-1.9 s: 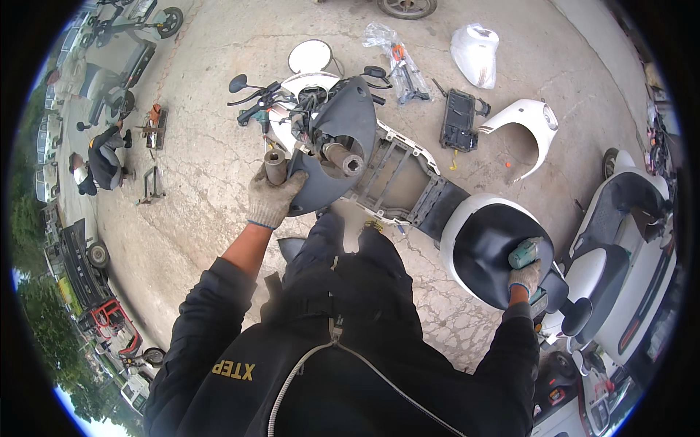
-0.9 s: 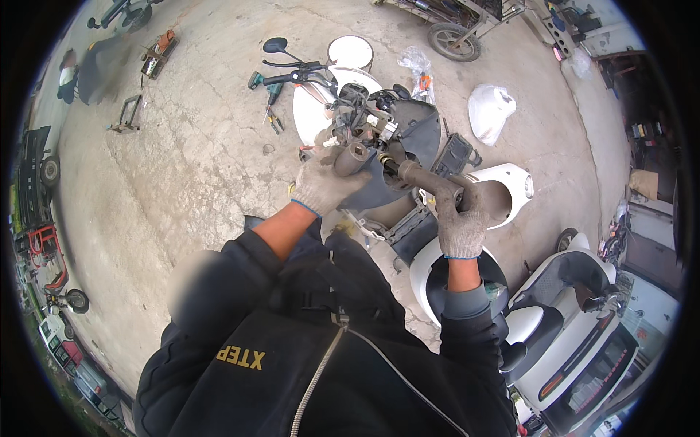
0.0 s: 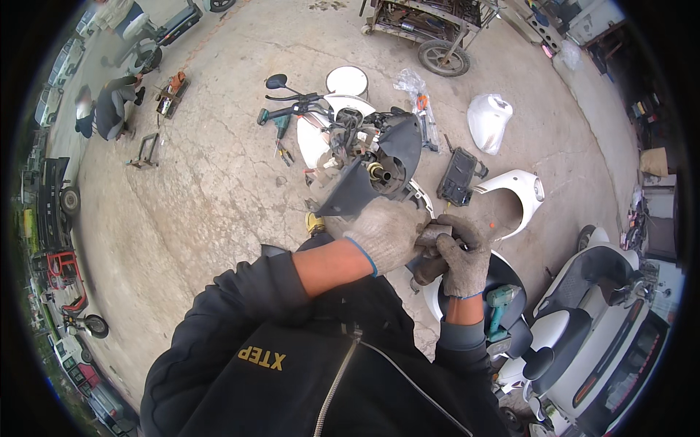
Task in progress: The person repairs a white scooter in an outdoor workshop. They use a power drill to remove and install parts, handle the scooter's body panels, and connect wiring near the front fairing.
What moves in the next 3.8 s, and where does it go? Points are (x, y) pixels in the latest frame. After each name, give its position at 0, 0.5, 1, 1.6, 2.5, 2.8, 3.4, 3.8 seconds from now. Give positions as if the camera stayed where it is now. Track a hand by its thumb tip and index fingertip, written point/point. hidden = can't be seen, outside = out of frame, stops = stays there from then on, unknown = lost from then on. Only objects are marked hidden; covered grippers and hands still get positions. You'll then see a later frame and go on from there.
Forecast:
long steel socket with wide end: (437, 234) (476, 277) (468, 307) (483, 290) (502, 281) (502, 272) stops
long steel socket: (430, 268) (475, 319) (454, 349) (476, 338) hidden hidden hidden hidden
left hand: (425, 248)/(419, 225) (367, 167)/(379, 162) (375, 171)/(386, 172) (376, 179)/(386, 173) (384, 185)/(400, 177) (396, 187)/(409, 177) (404, 190)/(415, 175) (351, 147)/(356, 141)
right hand: (441, 240)/(441, 218) (506, 294)/(511, 286) (495, 331)/(502, 323) (516, 314)/(509, 308) (536, 301)/(536, 294) (535, 288)/(536, 281) (535, 288)/(536, 282) (541, 293)/(541, 287)

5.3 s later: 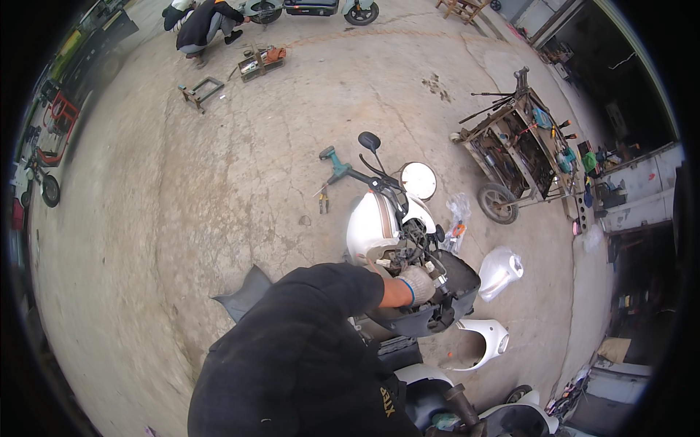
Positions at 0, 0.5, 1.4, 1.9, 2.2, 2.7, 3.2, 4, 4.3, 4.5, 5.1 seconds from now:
long steel socket with wide end: (464, 406) (467, 400) (465, 400) (491, 353) (477, 366) (417, 383) (385, 337) (389, 319) stops
long steel socket: hidden hidden hidden (472, 394) (458, 405) (410, 409) (376, 352) (381, 326) (389, 326) stops
left hand: (420, 293)/(419, 289) (417, 295)/(417, 282) (421, 293)/(418, 291) (427, 293)/(427, 291) (420, 294)/(418, 293) (404, 276)/(409, 274) (387, 281)/(390, 270) (362, 282)/(366, 270) (364, 284)/(369, 272) (392, 293)/(395, 288) (408, 299)/(413, 290)
right hand: (485, 425)/(477, 419) (489, 416)/(482, 410) (487, 417)/(482, 412) (519, 370)/(513, 369) (501, 383)/(502, 376) (433, 396)/(433, 394) (393, 340)/(393, 344) (378, 323)/(385, 327) (387, 328)/(392, 334) (414, 337)/(413, 339) (443, 323)/(448, 313)

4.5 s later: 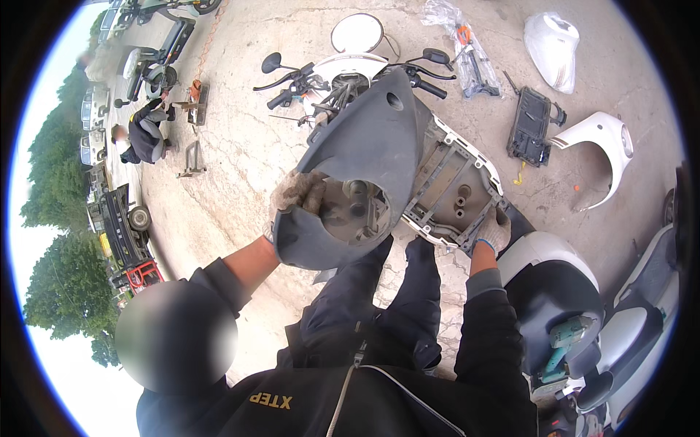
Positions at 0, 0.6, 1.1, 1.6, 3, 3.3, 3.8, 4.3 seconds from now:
brass-coloured steering nut: hidden (356, 179) (361, 182) hidden hidden (342, 187) (361, 188) (357, 188)
left hand: (325, 201)/(326, 191) (365, 188)/(371, 169) (374, 198)/(384, 182) (370, 185)/(399, 165) (381, 203)/(397, 178) (368, 206)/(380, 180) (372, 205)/(386, 180) (341, 204)/(339, 185)
right hand: (492, 205)/(497, 207) (383, 213)/(391, 184) (369, 197)/(392, 182) (397, 211)/(406, 188) (408, 226)/(401, 221) (398, 224)/(398, 222) (497, 301)/(503, 269) (476, 246)/(479, 243)

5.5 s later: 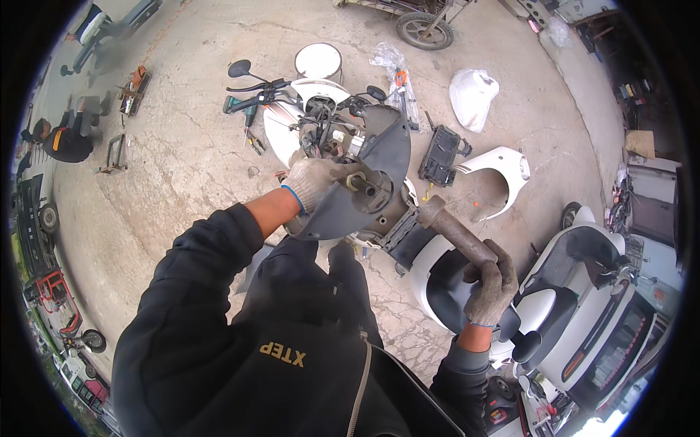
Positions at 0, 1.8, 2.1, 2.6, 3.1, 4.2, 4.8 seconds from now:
teal cordless impact wrench: (489, 308) (489, 308) (487, 293) (482, 266) (447, 241) stops
long steel socket with wide end: (456, 233) (375, 194) stops
left hand: (345, 190)/(355, 169) (320, 163)/(331, 157) (311, 161)/(318, 152) (333, 166)/(336, 154) (337, 166)/(346, 158) (343, 170)/(352, 164) (340, 174)/(354, 165)
right hand: (484, 259)/(482, 243) (469, 269)/(489, 261) (482, 301)/(495, 294) (461, 267)/(468, 249) (422, 244)/(427, 227) (429, 250)/(430, 232) (430, 249)/(431, 232)

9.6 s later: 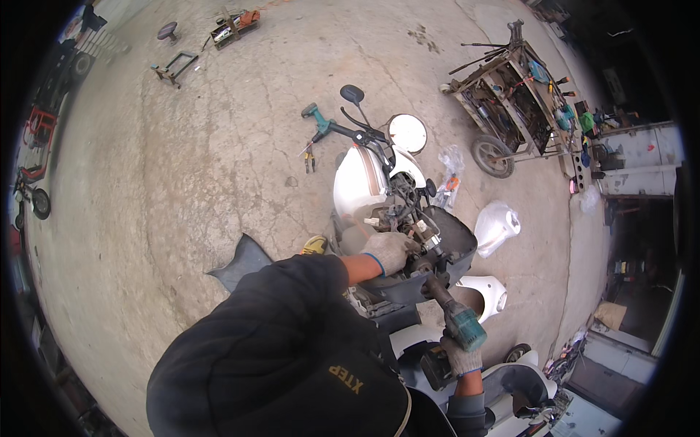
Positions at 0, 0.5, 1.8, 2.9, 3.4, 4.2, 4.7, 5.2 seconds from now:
teal cordless impact wrench: (459, 334) (456, 339) (473, 372) (455, 390) stops
long steel socket with wide end: (432, 284) (433, 282) (432, 284) (432, 284) (440, 292) (452, 336) stops
brass-coloured steering nut: hidden hidden hidden hidden hidden (412, 271) (416, 275) (434, 277)
left hand: (404, 252)/(414, 249) (405, 249)/(414, 246) (399, 248)/(404, 241) (396, 246)/(401, 239) (407, 258)/(411, 247) (409, 264)/(418, 262) (404, 268)/(416, 265) (426, 289)/(438, 273)
right hand: (445, 340)/(447, 331) (439, 344)/(444, 333) (456, 375)/(467, 357) (457, 355)/(481, 353) (446, 302)/(454, 296) (464, 356)/(461, 348) (463, 356)/(458, 348) (468, 360)/(460, 349)

